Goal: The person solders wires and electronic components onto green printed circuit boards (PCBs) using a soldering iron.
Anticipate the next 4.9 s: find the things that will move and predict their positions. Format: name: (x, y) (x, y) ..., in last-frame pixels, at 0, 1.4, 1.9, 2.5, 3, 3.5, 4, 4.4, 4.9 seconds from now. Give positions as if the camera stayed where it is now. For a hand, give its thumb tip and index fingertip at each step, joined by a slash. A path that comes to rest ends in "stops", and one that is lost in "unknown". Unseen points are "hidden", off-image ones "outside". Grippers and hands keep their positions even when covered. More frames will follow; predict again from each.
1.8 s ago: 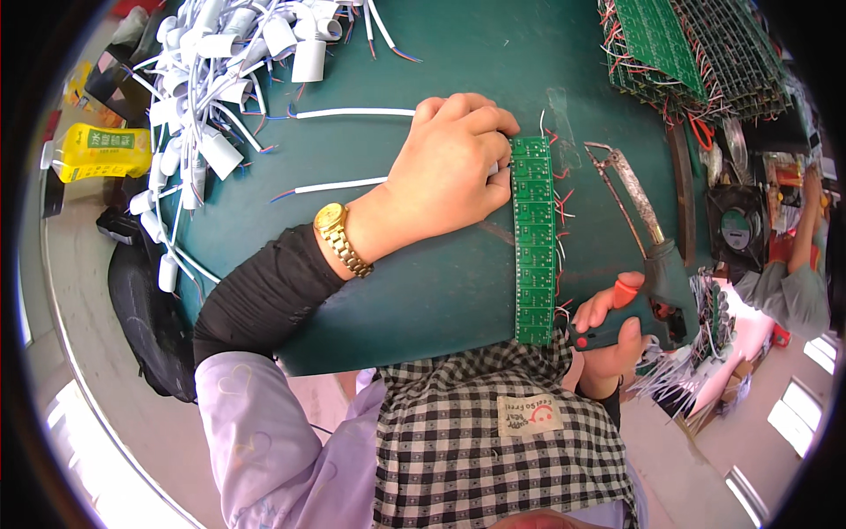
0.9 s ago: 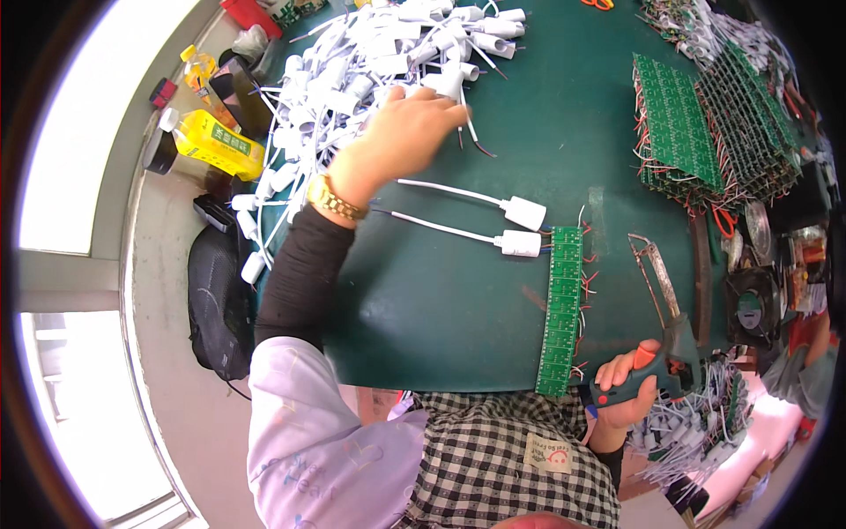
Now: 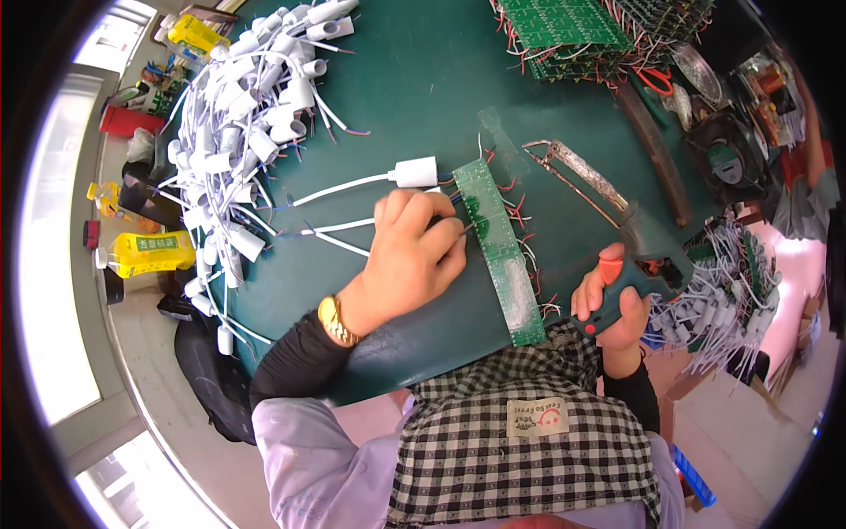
dark green soldering gun with orange trigger: (642, 247) (582, 288) (592, 289) (618, 278) (612, 285) (607, 290) (588, 295) (612, 289) (634, 272)
right hand: (634, 292)/(602, 248) (558, 338)/(554, 303) (564, 342)/(560, 307) (592, 333)/(582, 283) (587, 338)/(579, 289) (580, 348)/(575, 298) (556, 356)/(558, 326) (579, 342)/(583, 290) (605, 324)/(599, 276)

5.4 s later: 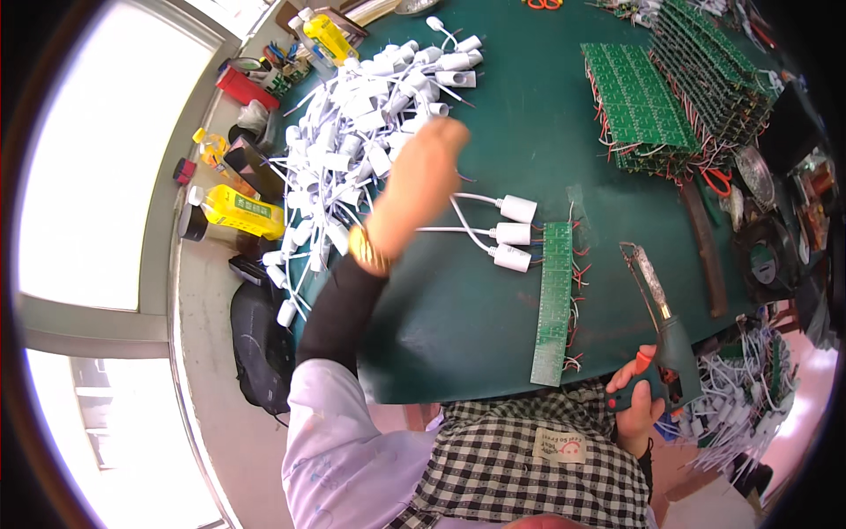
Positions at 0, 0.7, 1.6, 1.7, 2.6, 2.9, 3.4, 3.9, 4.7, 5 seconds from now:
dark green soldering gun with orange trigger: (674, 346) (688, 357) (660, 362) (658, 361) (643, 364) (627, 377) (624, 375) (642, 374) (637, 375) (634, 378)
white lamp socket with cable: hidden (504, 282) hidden hidden (522, 280) (528, 281) hidden hidden hidden hidden
left hand: (443, 156)/(465, 137) (488, 301)/(505, 264) (521, 301)/(534, 288) (520, 295)/(529, 283) (528, 278)/(528, 274) (528, 278)/(528, 274) (528, 276)/(526, 275) (529, 275)/(525, 276) (531, 276)/(533, 272) (531, 276)/(532, 274)
right hand: (642, 382)/(647, 347) (655, 394)/(655, 354) (622, 402)/(626, 359) (621, 400)/(626, 358) (603, 403)/(612, 359) (591, 412)/(596, 368) (585, 415)/(594, 389) (593, 419)/(612, 371) (594, 419)/(610, 373) (588, 418)/(595, 390)

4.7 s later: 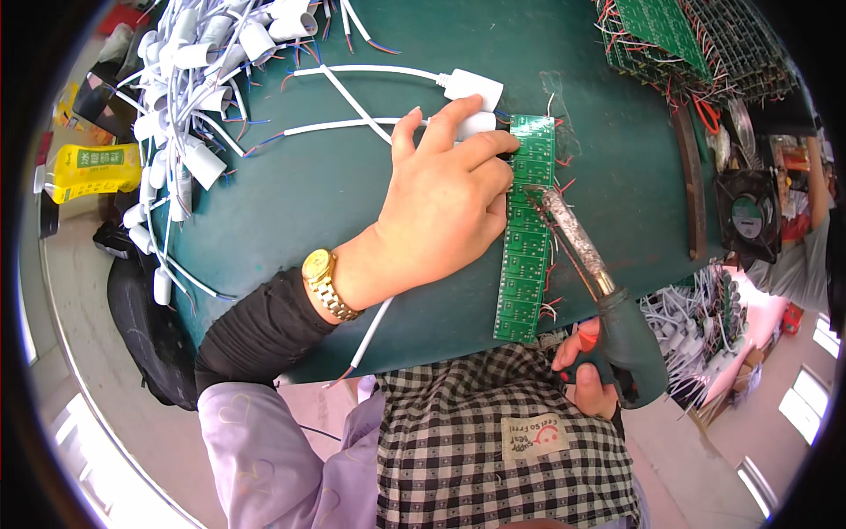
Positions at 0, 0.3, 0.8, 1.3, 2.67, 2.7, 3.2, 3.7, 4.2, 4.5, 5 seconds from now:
dark green soldering gun with orange trigger: (625, 325) (614, 323) (625, 335) (609, 324) (644, 318) (644, 323) (657, 338) (663, 286) (659, 283) (666, 304) (667, 315)
long green circuit board strip: (527, 229) (528, 229) (529, 231) (529, 231) (536, 225) (536, 229) (553, 237) (553, 203) (548, 208) stops
white lamp socket with cable: hidden hidden hidden hidden (490, 209) (494, 208) (549, 145) stops
white lamp socket with cable: hidden hidden hidden hidden hidden hidden hidden outside (341, 66) (414, 122) (492, 194)
left hand: (488, 189)/(494, 186) (488, 189)/(492, 188) (492, 190)/(496, 185) (491, 187)/(494, 186) (436, 232)/(451, 198) (432, 229)/(448, 199) (299, 44)/(324, 9) outside (504, 206)/(529, 191) (511, 204)/(524, 196) (507, 190)/(509, 183)
right hand: (573, 374)/(594, 322) (563, 370)/(566, 334) (572, 376)/(584, 333) (559, 371)/(570, 329) (607, 381)/(590, 292) (608, 384)/(593, 295) (618, 398)/(620, 313) (632, 351)/(608, 271) (630, 353)/(606, 275) (637, 372)/(617, 294) (629, 377)/(624, 302)

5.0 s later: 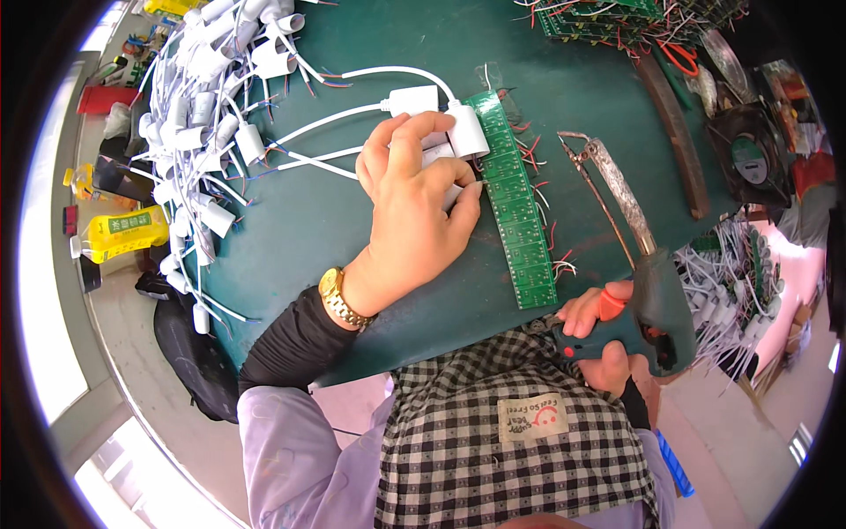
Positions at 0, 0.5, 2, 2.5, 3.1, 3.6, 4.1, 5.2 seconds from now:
dark green soldering gun with orange trigger: (658, 288) (605, 310) (620, 313) (610, 313) (644, 308) (657, 297) (656, 304) (653, 304)
left hand: (468, 189)/(465, 183) (466, 198)/(466, 191) (469, 201)/(470, 195) (470, 194)/(471, 193) (465, 208)/(467, 198) (319, 117)/(337, 76) (262, 73)/(281, 32) (413, 257)/(430, 245)
right hand: (620, 361)/(610, 280) (566, 367)/(569, 309) (582, 367)/(583, 307) (568, 361)/(566, 341) (605, 366)/(610, 298) (620, 352)/(621, 285) (619, 357)/(619, 293) (614, 358)/(610, 293)

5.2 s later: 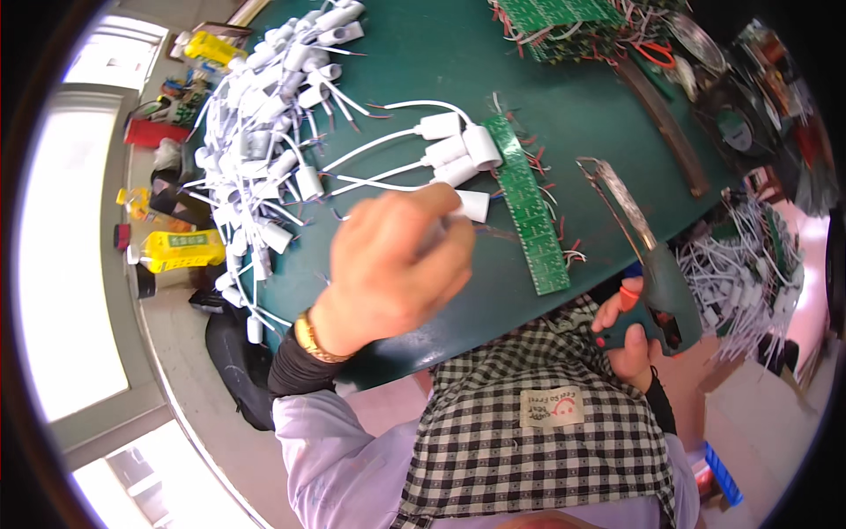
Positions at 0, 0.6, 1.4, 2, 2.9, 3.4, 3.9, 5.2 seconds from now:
dark green soldering gun with orange trigger: (664, 278) (652, 296) (629, 306) (650, 304) (644, 300) (622, 310) (658, 297) (651, 254)
white lamp socket with cable: (434, 234) (493, 232) hidden hidden (499, 227) (504, 223) hidden (523, 207)
left hand: (447, 243)/(459, 227) (501, 222)/(498, 221) (505, 222)/(504, 211) (498, 219)/(500, 212) (500, 221)/(497, 218) (499, 219)/(500, 216) (499, 219)/(500, 216) (487, 215)/(518, 185)
right hand: (635, 331)/(625, 276) (619, 347)/(617, 290) (594, 363)/(589, 319) (609, 359)/(612, 308) (611, 355)/(612, 299) (587, 360)/(591, 340) (623, 354)/(628, 289) (635, 314)/(604, 254)

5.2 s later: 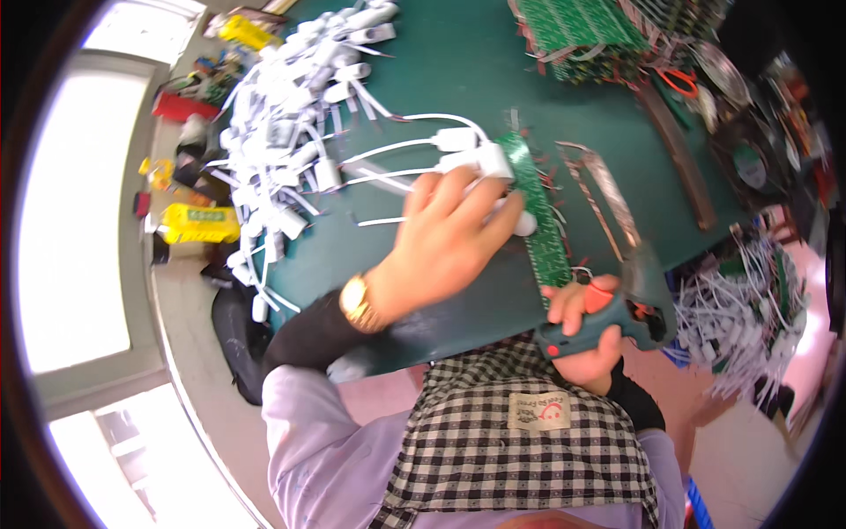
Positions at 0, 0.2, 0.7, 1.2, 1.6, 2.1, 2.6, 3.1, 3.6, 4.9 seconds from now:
dark green soldering gun with orange trigger: (642, 280) (652, 286) (646, 280) (658, 272) (658, 277) (665, 275) (668, 286) (658, 318) (633, 342) (644, 341)
white lamp socket with cable: (521, 222) (520, 189) stops
white lamp socket with cable: hidden hidden (320, 54) (468, 268) (477, 261) hidden hidden hidden hidden hidden
left hand: (487, 226)/(518, 201) (455, 123)/(494, 91) (332, 93)/(326, 81) (429, 264)/(441, 253) (474, 284)/(497, 265) (486, 248)/(496, 242) (509, 240)/(515, 232) (513, 248)/(521, 237) (514, 242)/(522, 231) (514, 252)/(520, 242)
right hand: (620, 337)/(596, 275) (625, 337)/(606, 279) (623, 324)/(600, 271) (636, 320)/(614, 268) (634, 322)/(614, 272) (639, 322)/(619, 272) (638, 339)/(627, 285) (620, 364)/(621, 315) (607, 391)/(606, 346) (601, 394)/(607, 342)

